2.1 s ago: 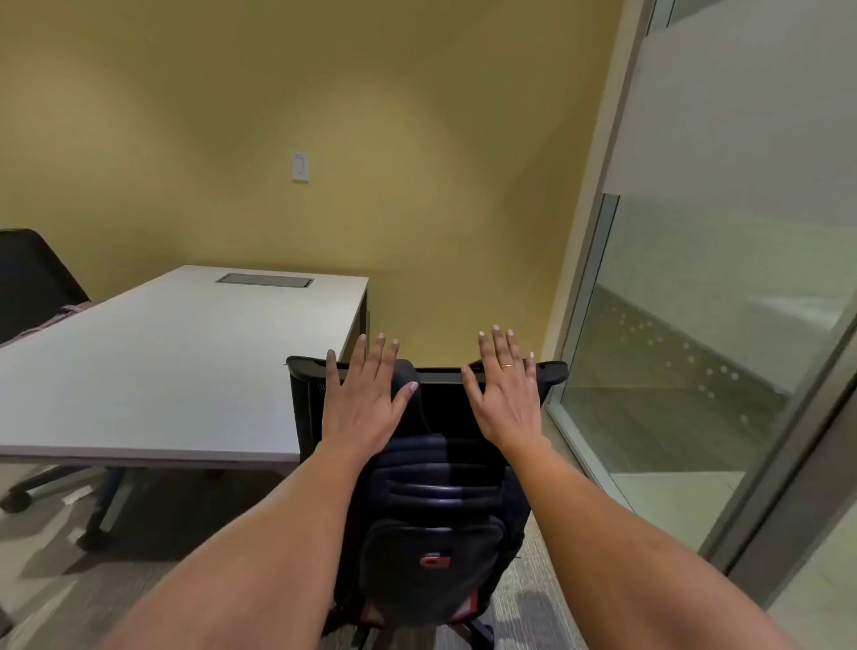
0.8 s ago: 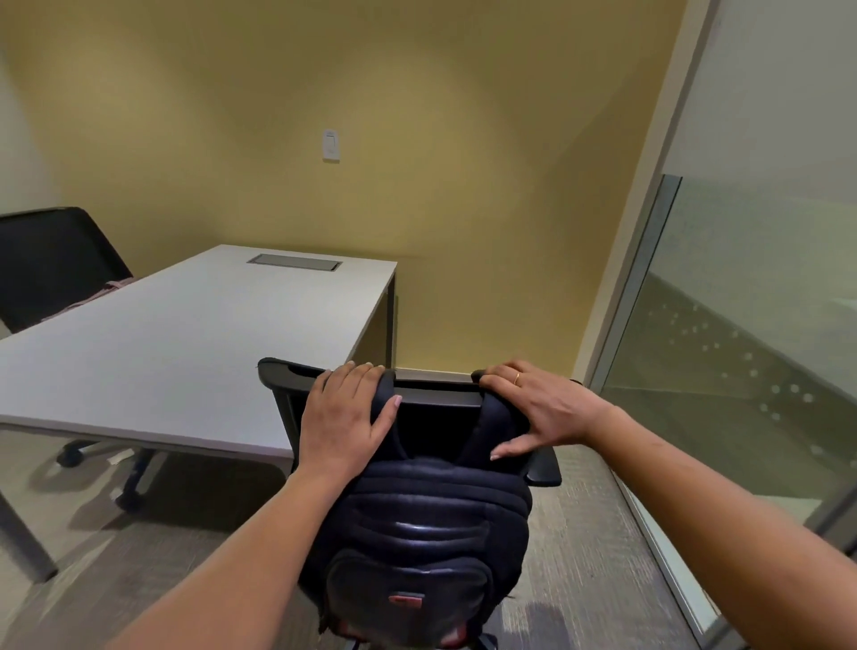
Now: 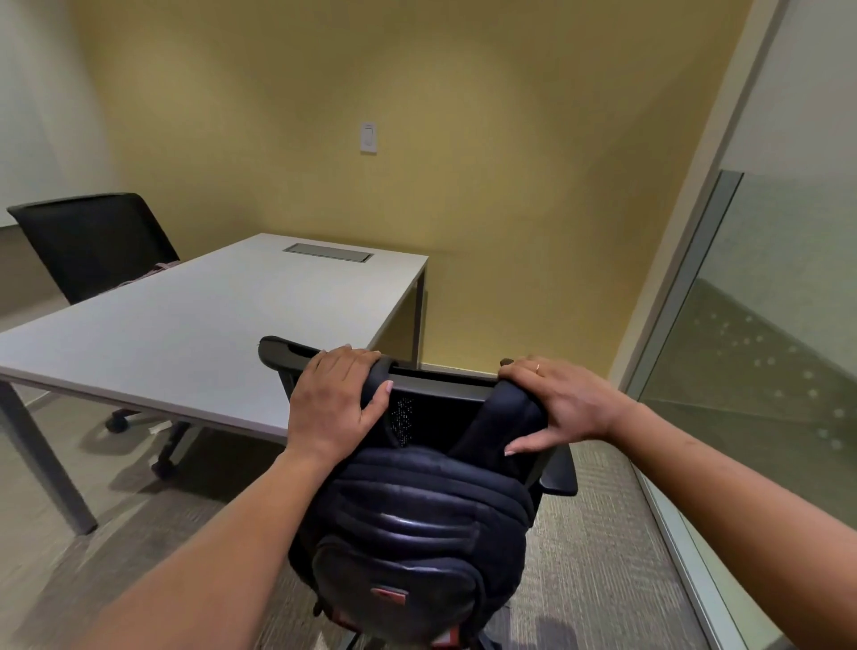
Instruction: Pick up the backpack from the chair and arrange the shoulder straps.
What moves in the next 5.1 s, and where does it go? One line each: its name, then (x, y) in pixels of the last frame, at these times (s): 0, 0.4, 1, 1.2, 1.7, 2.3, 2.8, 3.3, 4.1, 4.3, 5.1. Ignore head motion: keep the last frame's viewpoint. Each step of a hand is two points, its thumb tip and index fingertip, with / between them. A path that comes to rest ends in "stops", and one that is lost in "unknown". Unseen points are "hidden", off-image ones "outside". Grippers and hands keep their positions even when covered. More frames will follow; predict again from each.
black backpack with red logo: (408, 539) (415, 535) (422, 532) (425, 535) (424, 536) (430, 529) (430, 532) (422, 537) (373, 544) (343, 539) (310, 552)
left hand: (384, 381)/(371, 367) (384, 381)/(369, 369) (383, 379)/(369, 368) (382, 378)/(368, 369) (380, 379)/(364, 370) (384, 376)/(367, 369) (382, 377)/(364, 369) (383, 378)/(363, 370) (375, 374)/(371, 353) (339, 368)/(352, 349) (200, 464)/(255, 360)
right hand: (503, 451)/(499, 376) (495, 441)/(541, 396) (536, 437)/(524, 374) (528, 434)/(541, 385) (524, 433)/(562, 391) (557, 406)/(550, 365) (563, 397)/(573, 378) (553, 424)/(561, 381) (500, 410)/(546, 386) (462, 406)/(509, 381) (370, 379)/(420, 352)

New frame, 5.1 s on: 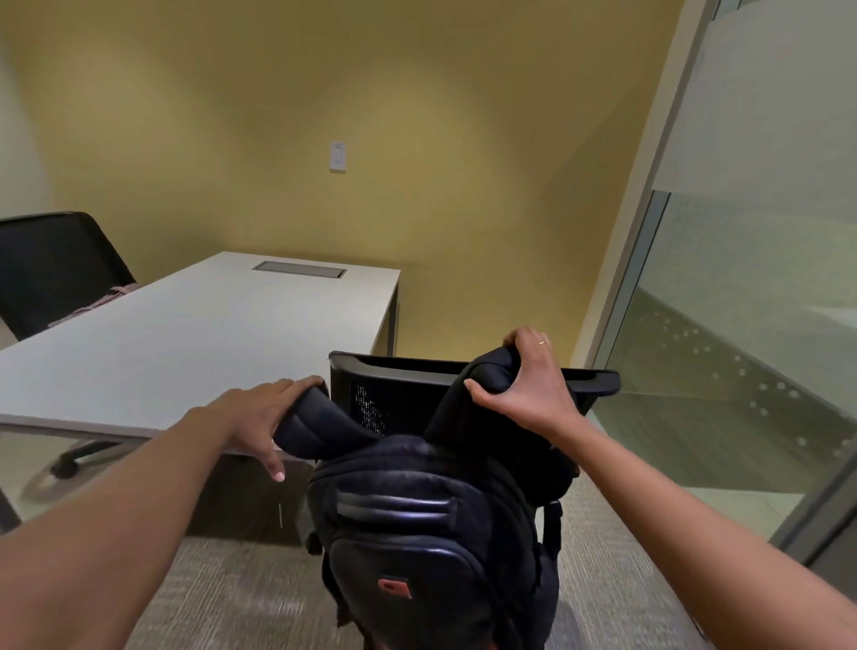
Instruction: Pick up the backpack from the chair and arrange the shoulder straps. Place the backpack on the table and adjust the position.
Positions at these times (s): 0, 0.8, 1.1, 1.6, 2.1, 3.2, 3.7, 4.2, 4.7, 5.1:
black backpack with red logo: (431, 536) (474, 546) (502, 535) (588, 524) (710, 500) outside outside (799, 338) (735, 317) (714, 296)
left hand: (290, 477)/(320, 376) (487, 469)/(489, 424) (572, 461)/(560, 411) (722, 432)/(688, 378) (828, 369)/(781, 329) outside outside (849, 257)/(845, 229) (771, 251)/(759, 238) (735, 242)/(720, 225)
right hand: (464, 382)/(504, 356) (585, 298)/(634, 273) (647, 275)/(680, 253) (775, 255)/(783, 245) outside outside outside (852, 272)/outside (767, 255)/(765, 239) (727, 246)/(722, 232)

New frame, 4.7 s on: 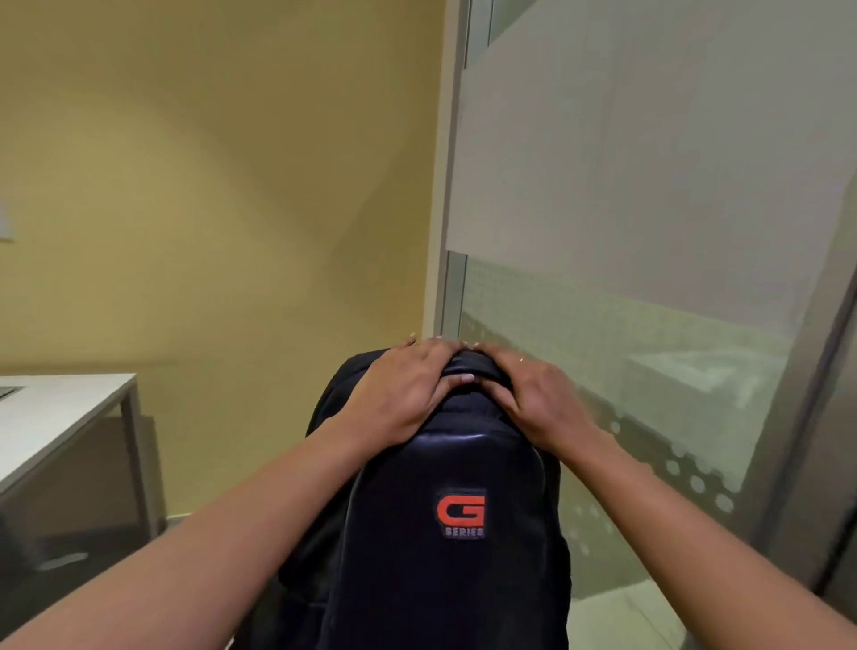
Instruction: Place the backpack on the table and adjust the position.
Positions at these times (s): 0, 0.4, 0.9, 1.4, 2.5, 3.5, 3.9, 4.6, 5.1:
black backpack with red logo: (428, 516) (442, 432) (407, 383) (342, 360) (154, 317) (33, 303) (27, 303) (10, 303) (19, 300)
left hand: (469, 372)/(461, 342) (460, 338)/(446, 308) (411, 315)/(402, 303) (343, 301)/(335, 288) (144, 244)/(127, 240) (14, 247)/outside outside outside outside
right hand: (473, 374)/(473, 341) (458, 341)/(453, 317) (411, 318)/(407, 304) (344, 304)/(340, 291) (143, 246)/(135, 239) (12, 252)/(4, 239) (14, 263)/(14, 242) outside outside

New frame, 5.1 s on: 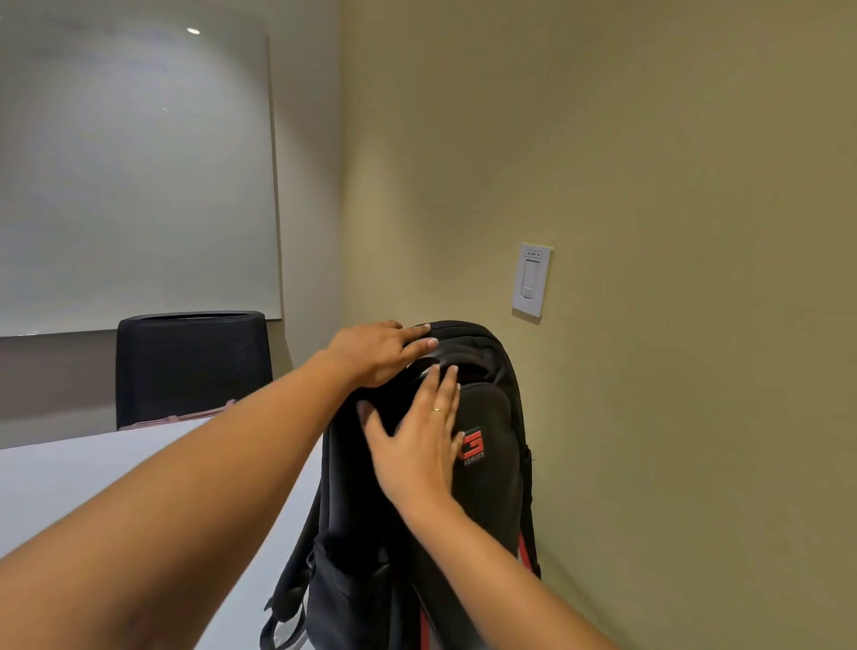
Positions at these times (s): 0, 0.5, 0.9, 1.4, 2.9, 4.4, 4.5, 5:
black backpack with red logo: (422, 496) (433, 498) (496, 508) (514, 504) (523, 499) (522, 497) (525, 498) (513, 482)
left hand: (432, 340)/(426, 322) (442, 349)/(427, 322) (510, 349)/(464, 336) (539, 359)/(522, 333) (519, 389)/(503, 349) (468, 462)/(442, 415) (473, 471)/(450, 425) (460, 520)/(442, 472)
right hand: (360, 399)/(434, 360) (356, 435)/(439, 357) (496, 441)/(520, 359) (529, 455)/(569, 387) (544, 433)/(544, 448) (501, 481)/(506, 432) (492, 484)/(502, 432) (477, 514)/(498, 466)

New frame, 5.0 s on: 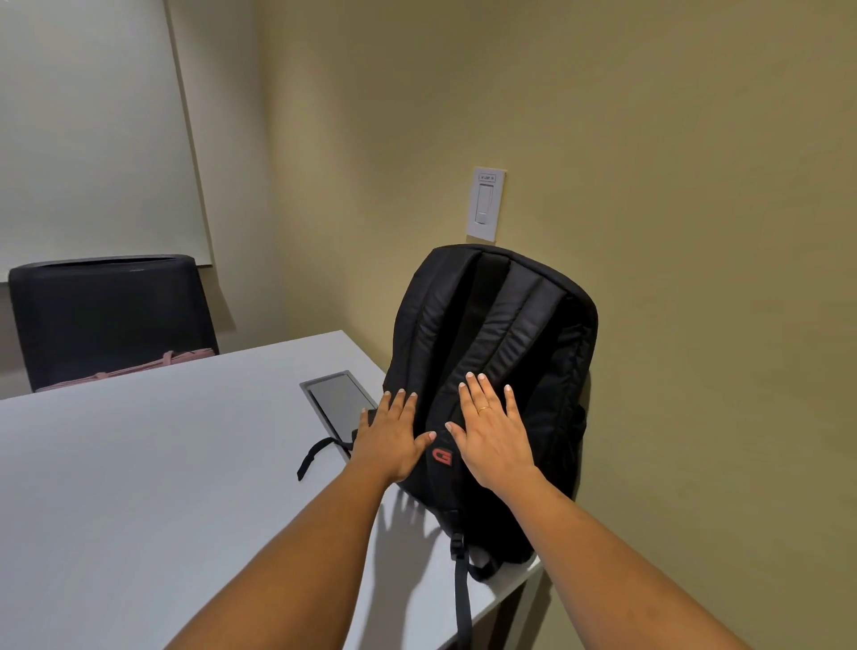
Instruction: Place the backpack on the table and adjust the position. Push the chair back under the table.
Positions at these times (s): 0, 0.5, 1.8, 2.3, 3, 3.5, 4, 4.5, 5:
left hand: (432, 426)/(412, 388) (460, 502)/(439, 449) unknown
right hand: (448, 418)/(464, 376) (482, 501)/(507, 449) unknown

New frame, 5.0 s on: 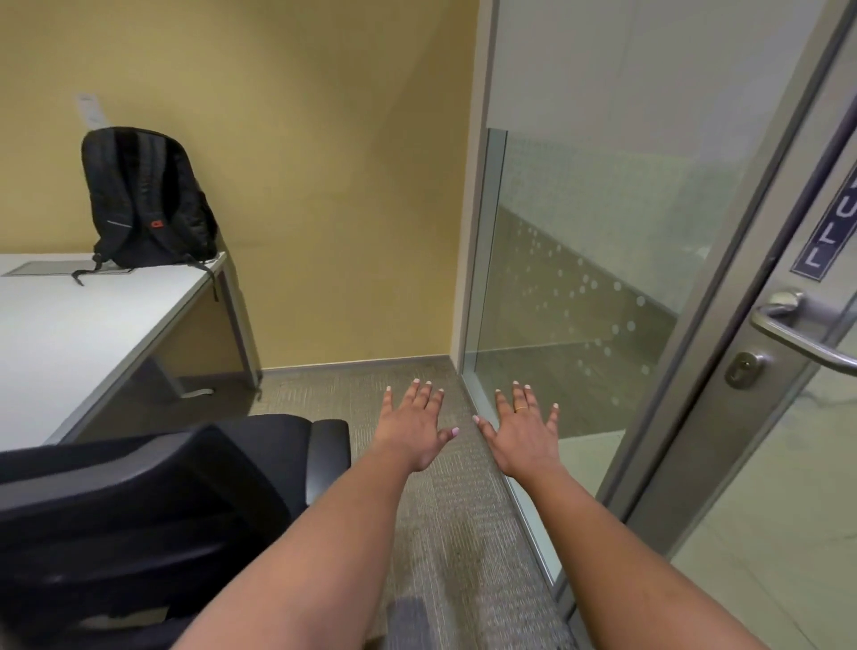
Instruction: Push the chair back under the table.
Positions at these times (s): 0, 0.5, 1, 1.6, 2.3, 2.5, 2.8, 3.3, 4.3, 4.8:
black mesh office chair: (147, 536) (147, 536) (147, 536) (147, 536) outside outside (37, 540) (134, 478) (270, 353) (302, 317)
left hand: (457, 423)/(439, 381) (382, 431)/(363, 379) (159, 408)/(154, 341) outside outside outside outside (87, 356)/(41, 321) (238, 281)/(179, 268) (266, 260)/(207, 255)
right hand: (476, 411)/(499, 384) (406, 437)/(441, 402) (198, 410)/(262, 362) outside/(27, 377) outside/(54, 384) (1, 410)/(73, 375) (52, 388)/(105, 352) (131, 352)/(156, 312) (260, 273)/(253, 252) (281, 248)/(266, 234)

